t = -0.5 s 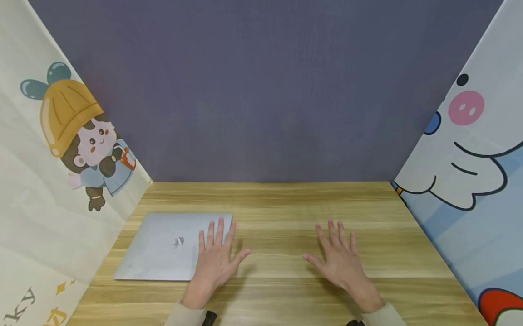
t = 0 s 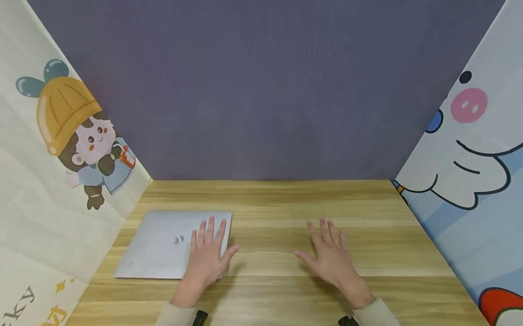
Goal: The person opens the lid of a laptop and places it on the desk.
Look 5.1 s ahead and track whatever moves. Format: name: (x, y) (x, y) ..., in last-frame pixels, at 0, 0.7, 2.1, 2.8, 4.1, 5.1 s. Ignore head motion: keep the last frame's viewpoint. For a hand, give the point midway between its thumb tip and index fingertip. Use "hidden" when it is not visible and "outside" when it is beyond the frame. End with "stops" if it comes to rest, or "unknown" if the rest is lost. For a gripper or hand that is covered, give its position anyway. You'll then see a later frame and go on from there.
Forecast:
left hand: (231, 235) (207, 233) (164, 232) (152, 229) (139, 236) (140, 240)
right hand: (306, 238) (290, 232) (255, 228) (241, 226) (220, 236) (220, 246)

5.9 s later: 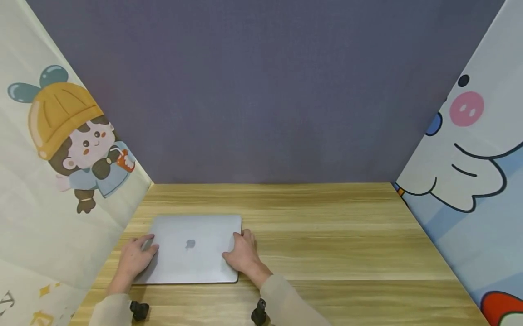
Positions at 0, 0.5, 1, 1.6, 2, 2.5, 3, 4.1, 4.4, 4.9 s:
silver laptop: (189, 247) (204, 241) (213, 240) (220, 239) (224, 239) (235, 239) (245, 238) (266, 237) (271, 237) (279, 238)
left hand: (151, 244) (167, 240) (177, 239) (183, 240) (187, 240) (197, 239) (208, 239) (230, 237) (235, 237) (243, 238)
right hand: (230, 246) (245, 237) (253, 235) (259, 235) (264, 235) (274, 235) (283, 233) (304, 232) (309, 232) (317, 233)

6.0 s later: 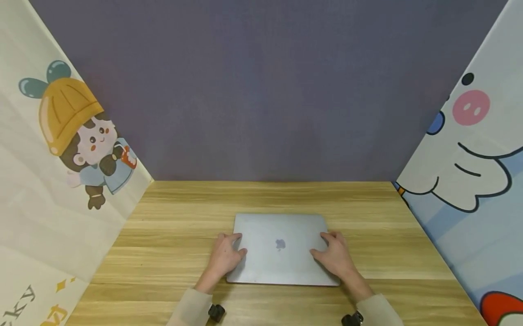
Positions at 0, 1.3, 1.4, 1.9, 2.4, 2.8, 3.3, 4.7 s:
left hand: (245, 246) (246, 253) (247, 253) (249, 257) (249, 259) unknown
right hand: (321, 246) (315, 267) (315, 269) (316, 273) (316, 274) (317, 274) (318, 275) (320, 270)

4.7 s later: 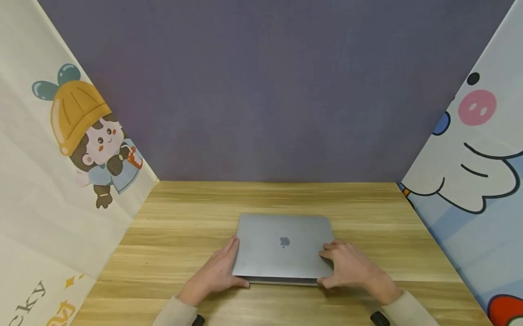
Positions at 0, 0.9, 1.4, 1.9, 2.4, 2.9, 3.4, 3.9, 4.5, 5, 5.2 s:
silver laptop: (285, 248) (285, 248) (286, 248) (286, 248) (286, 247) (286, 248) (285, 248) (286, 246) (286, 244) (286, 240) (286, 237)
right hand: (323, 270) (324, 263) (324, 256) (325, 248) (325, 240) (328, 237) (329, 226) (328, 216) (326, 214) (328, 207) (328, 201)

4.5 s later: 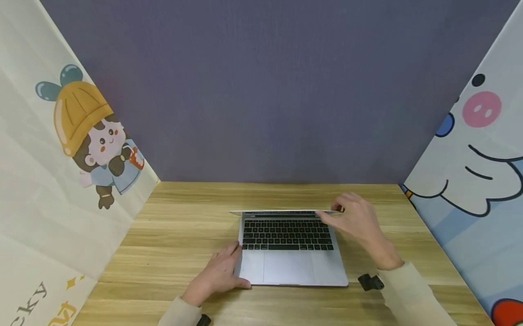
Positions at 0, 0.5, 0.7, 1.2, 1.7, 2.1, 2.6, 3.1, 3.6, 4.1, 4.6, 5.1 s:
silver laptop: (288, 246) (288, 242) (288, 239) (289, 235) (289, 231) (289, 228) (289, 226) stops
right hand: (329, 216) (331, 209) (331, 203) (326, 189) (323, 181) (321, 174) (319, 168) (317, 164) (315, 161) (313, 159) (314, 162) (317, 165)

